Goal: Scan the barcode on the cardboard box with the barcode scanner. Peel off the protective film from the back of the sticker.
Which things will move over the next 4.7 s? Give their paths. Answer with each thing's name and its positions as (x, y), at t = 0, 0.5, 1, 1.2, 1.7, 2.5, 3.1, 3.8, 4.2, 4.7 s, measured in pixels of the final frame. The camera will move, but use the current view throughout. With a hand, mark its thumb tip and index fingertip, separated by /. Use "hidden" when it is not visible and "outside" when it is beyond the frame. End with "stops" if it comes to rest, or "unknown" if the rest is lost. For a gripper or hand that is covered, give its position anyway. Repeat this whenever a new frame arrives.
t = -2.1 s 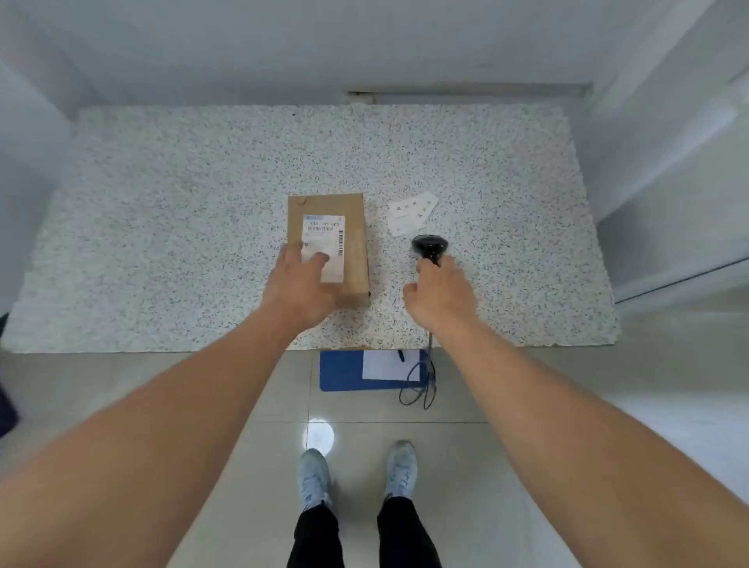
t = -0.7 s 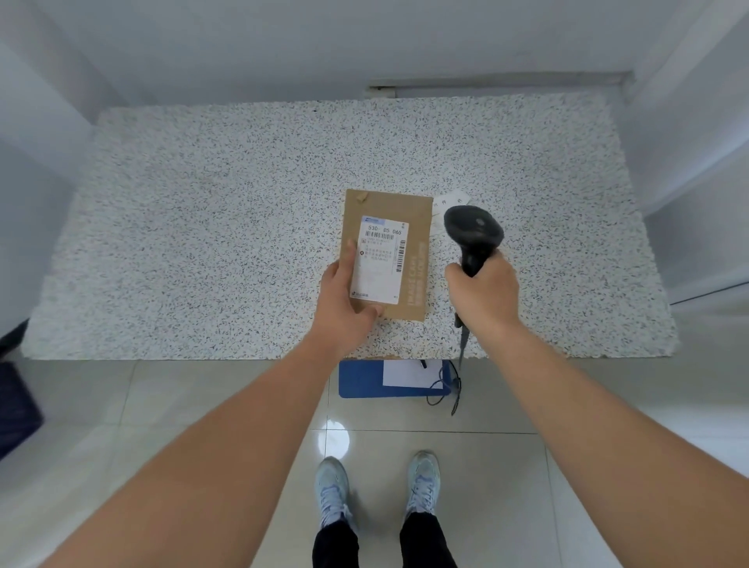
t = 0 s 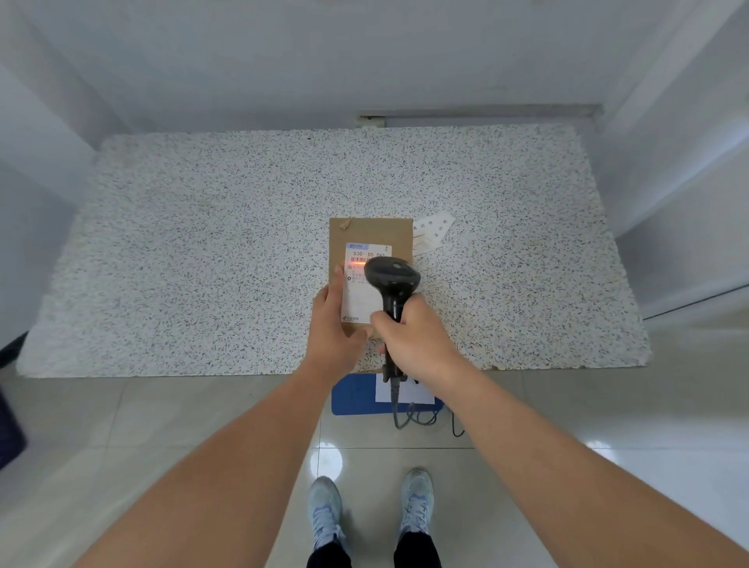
brown cardboard box: (367, 276) (367, 274) (352, 272) (349, 272) (348, 269) (350, 278) stops
black barcode scanner: (393, 299) (395, 290) (438, 279) (448, 283) (461, 290) (466, 303) stops
white sticker with printed characters: hidden hidden hidden hidden hidden hidden (436, 227) (443, 204) (466, 145) (542, 31)
left hand: (364, 328)/(334, 264) (364, 325)/(336, 263) (352, 316)/(318, 259) (349, 314)/(326, 258) (380, 301)/(357, 248) (433, 264)/(426, 233) (424, 228)/(420, 220) (441, 193)/(437, 199) (456, 136)/(454, 147) (517, 38)/(513, 46)
right hand: (377, 315)/(390, 319) (379, 311)/(389, 314) (425, 292)/(439, 288) (438, 292)/(450, 289) (449, 298)/(465, 295) (477, 246)/(475, 246) (431, 233)/(443, 221) (448, 199)/(448, 200) (469, 148)/(470, 151) (545, 27)/(535, 52)

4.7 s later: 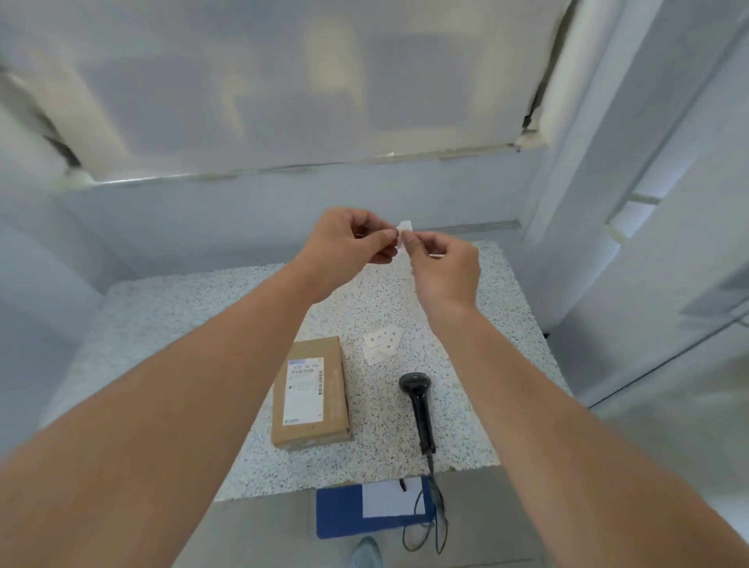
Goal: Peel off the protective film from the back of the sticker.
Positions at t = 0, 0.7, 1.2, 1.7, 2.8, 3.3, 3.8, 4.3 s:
white sticker with printed characters: (404, 232) (362, 161) (269, 184) (252, 217) (282, 235) (286, 273) (291, 273) (291, 289)
left hand: (388, 238)/(389, 240) (342, 182)/(343, 191) (256, 195)/(267, 191) (240, 230)/(250, 223) (264, 232)/(273, 235) (265, 252)/(275, 251) (272, 254)/(274, 250) (276, 259)/(285, 258)
right hand: (405, 230)/(404, 242) (363, 149)/(382, 144) (266, 193)/(269, 155) (260, 223)/(257, 188) (285, 236)/(282, 196) (278, 252)/(278, 208) (287, 252)/(283, 205) (305, 254)/(291, 216)

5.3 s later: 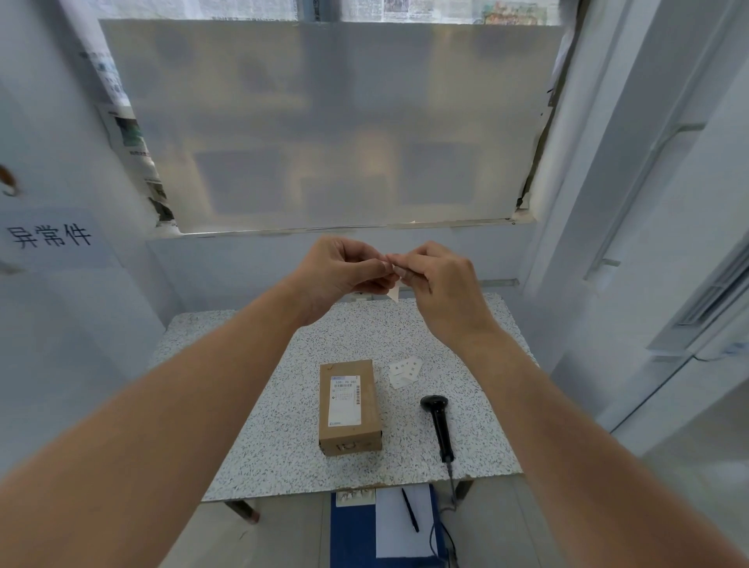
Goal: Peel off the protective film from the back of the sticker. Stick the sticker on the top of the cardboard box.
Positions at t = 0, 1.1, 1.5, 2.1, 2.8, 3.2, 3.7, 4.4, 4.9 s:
white sticker with printed characters: (394, 285) (392, 270) (393, 277) (374, 305) (366, 335) (364, 344) (350, 347) (354, 349) (352, 358)
translucent sticker backing film: hidden hidden hidden (352, 307) (320, 348) (307, 365) hidden hidden hidden
left hand: (388, 270)/(387, 274) (387, 268)/(388, 270) (390, 274)/(384, 277) (334, 299)/(342, 312) (303, 355)/(300, 362) (308, 371)/(299, 377) (349, 339)/(344, 351) (341, 355)/(340, 358) (337, 365)/(338, 365)
right hand: (402, 267)/(394, 249) (400, 267)/(397, 259) (398, 268)/(400, 274) (391, 309)/(386, 313) (379, 337)/(377, 339) (375, 344)/(374, 346) (357, 350)/(359, 355) (352, 354)/(355, 356) (364, 357)/(362, 359)

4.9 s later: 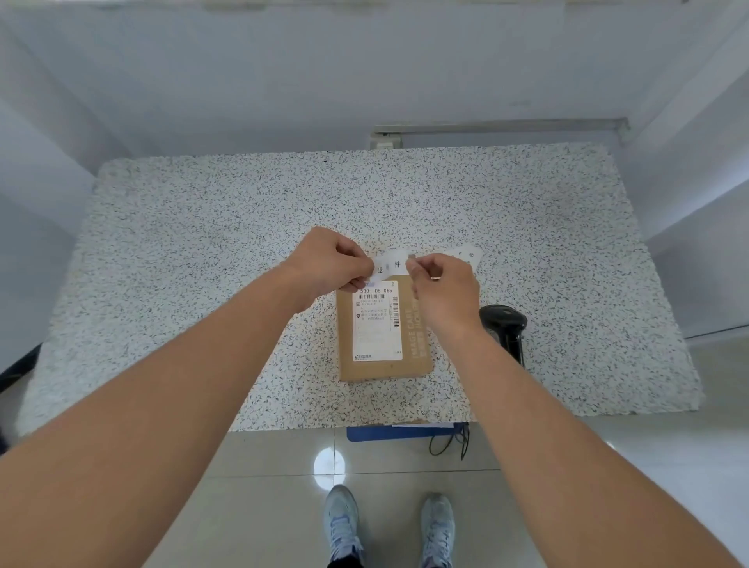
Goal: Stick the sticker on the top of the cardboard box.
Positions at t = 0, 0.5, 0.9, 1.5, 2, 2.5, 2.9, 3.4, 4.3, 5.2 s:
brown cardboard box: (383, 322) (383, 322) (383, 322) (383, 322) (383, 322) (383, 322) (383, 322) (383, 322) (380, 316) (388, 295)
white sticker with printed characters: (391, 263) (384, 260) (377, 260) (377, 259) (374, 260) (376, 261) (374, 266) (379, 270) (395, 299) (395, 299)
left hand: (367, 274)/(368, 275) (365, 263)/(358, 270) (369, 264)/(358, 266) (371, 263)/(361, 265) (369, 265)/(357, 267) (369, 251)/(342, 261) (353, 248)/(332, 260) (370, 269)/(326, 260) (364, 336)/(346, 296) (381, 350)/(368, 307)
right hand: (411, 260)/(408, 265) (407, 256)/(407, 263) (403, 257)/(405, 262) (404, 258)/(408, 260) (402, 264)/(407, 264) (386, 252)/(410, 248) (404, 247)/(412, 245) (389, 265)/(412, 254) (390, 321)/(397, 292) (407, 350)/(412, 309)

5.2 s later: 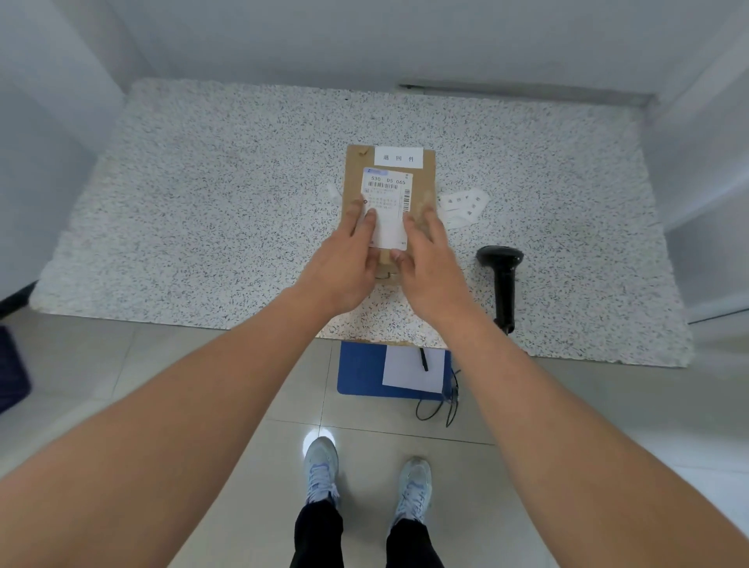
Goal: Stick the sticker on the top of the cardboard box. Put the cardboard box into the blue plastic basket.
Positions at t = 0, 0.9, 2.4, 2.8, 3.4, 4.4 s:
brown cardboard box: (389, 208) hidden hidden hidden hidden outside

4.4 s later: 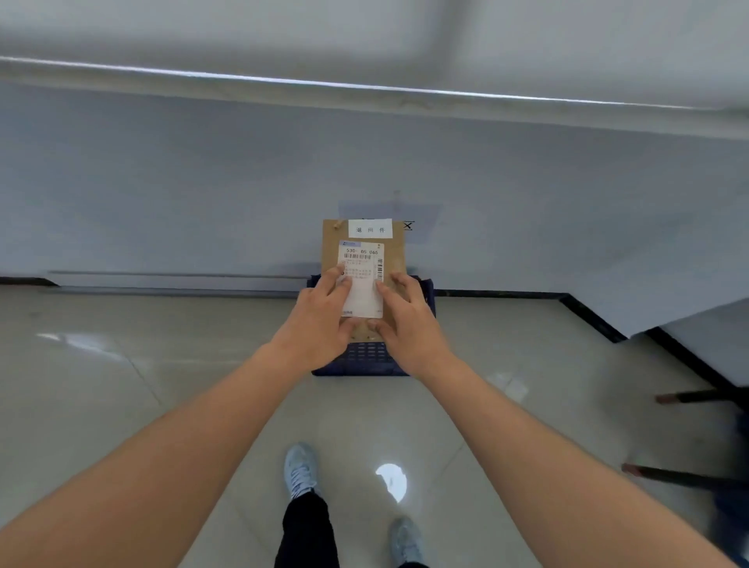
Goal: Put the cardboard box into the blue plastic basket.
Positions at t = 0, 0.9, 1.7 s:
brown cardboard box: (364, 278) (345, 311) (344, 317)
left hand: (355, 321)/(342, 278) (338, 334)/(337, 311) (335, 338)/(336, 318)
right hand: (375, 322)/(382, 282) (351, 336)/(353, 312) (346, 338)/(350, 318)

